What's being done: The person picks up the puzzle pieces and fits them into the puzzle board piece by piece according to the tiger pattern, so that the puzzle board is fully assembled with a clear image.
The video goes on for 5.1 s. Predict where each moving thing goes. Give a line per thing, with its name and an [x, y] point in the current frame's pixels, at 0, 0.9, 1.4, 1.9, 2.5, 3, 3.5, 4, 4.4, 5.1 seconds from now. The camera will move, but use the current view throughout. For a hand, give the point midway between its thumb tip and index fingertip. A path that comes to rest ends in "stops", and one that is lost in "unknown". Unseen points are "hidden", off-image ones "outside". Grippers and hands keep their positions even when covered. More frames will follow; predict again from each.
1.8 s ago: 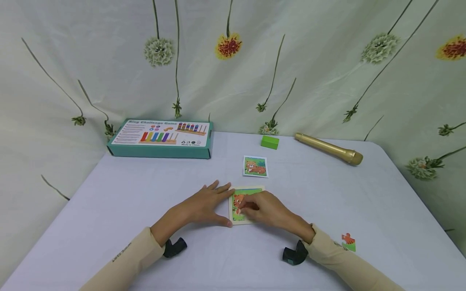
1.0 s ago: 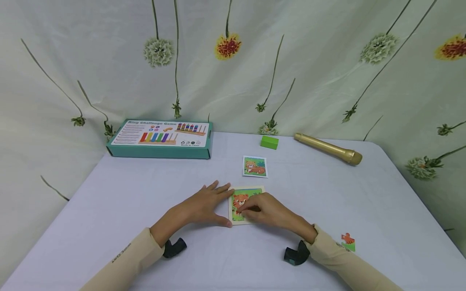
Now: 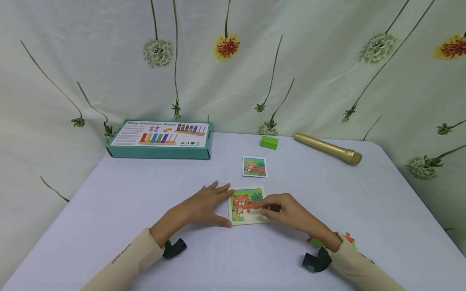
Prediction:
orange and green jigsaw piece with tiger belly: [315, 242] [315, 242] [315, 242] [315, 242] [316, 239] [316, 237] [316, 226] [316, 213] [309, 209] [279, 208]
right hand: [247, 210] [284, 220] [295, 228] [300, 234] [299, 239] [300, 237] [301, 226] [302, 211] [297, 206] [271, 206]

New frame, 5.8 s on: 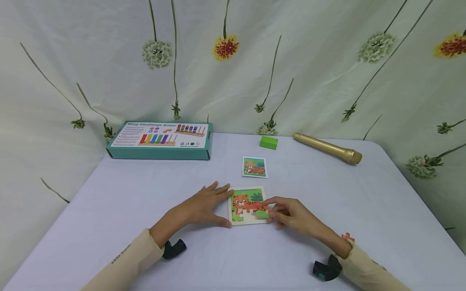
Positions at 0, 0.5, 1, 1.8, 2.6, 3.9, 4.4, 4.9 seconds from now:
orange and green jigsaw piece with tiger belly: [261, 211] [256, 212] [252, 213] [248, 214] stops
right hand: [257, 210] [251, 210] [245, 212] stops

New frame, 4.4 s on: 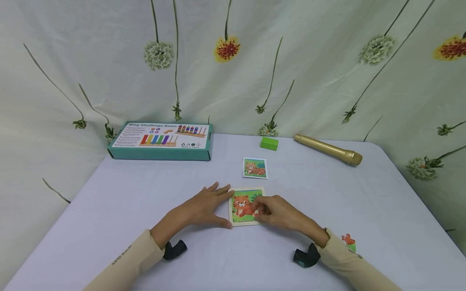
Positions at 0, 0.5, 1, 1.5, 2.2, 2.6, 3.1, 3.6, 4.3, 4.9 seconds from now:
right hand: [245, 215] [245, 215] [247, 220] [257, 222] [290, 223] [307, 229] [329, 235] [338, 246] [337, 242] [336, 239]

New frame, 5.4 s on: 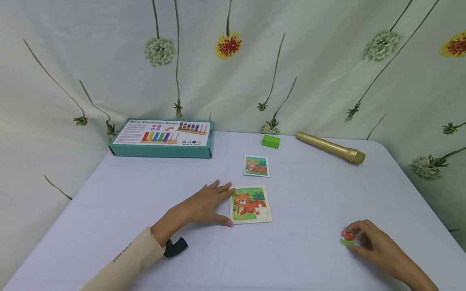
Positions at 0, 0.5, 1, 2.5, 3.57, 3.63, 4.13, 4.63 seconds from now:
orange and green corner jigsaw piece: [347, 238] [346, 238] [343, 239] [300, 217] [274, 211] [272, 211] [265, 211] [262, 212]
right hand: [336, 239] [335, 234] [331, 233] [292, 212] [266, 206] [264, 206] [258, 206] [252, 207]

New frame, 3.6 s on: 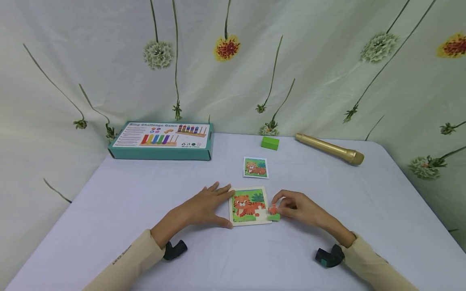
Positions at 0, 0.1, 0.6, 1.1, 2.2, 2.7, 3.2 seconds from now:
orange and green corner jigsaw piece: [273, 213] [272, 213] [265, 212] stops
right hand: [265, 207] [264, 207] [258, 207] [252, 208] stops

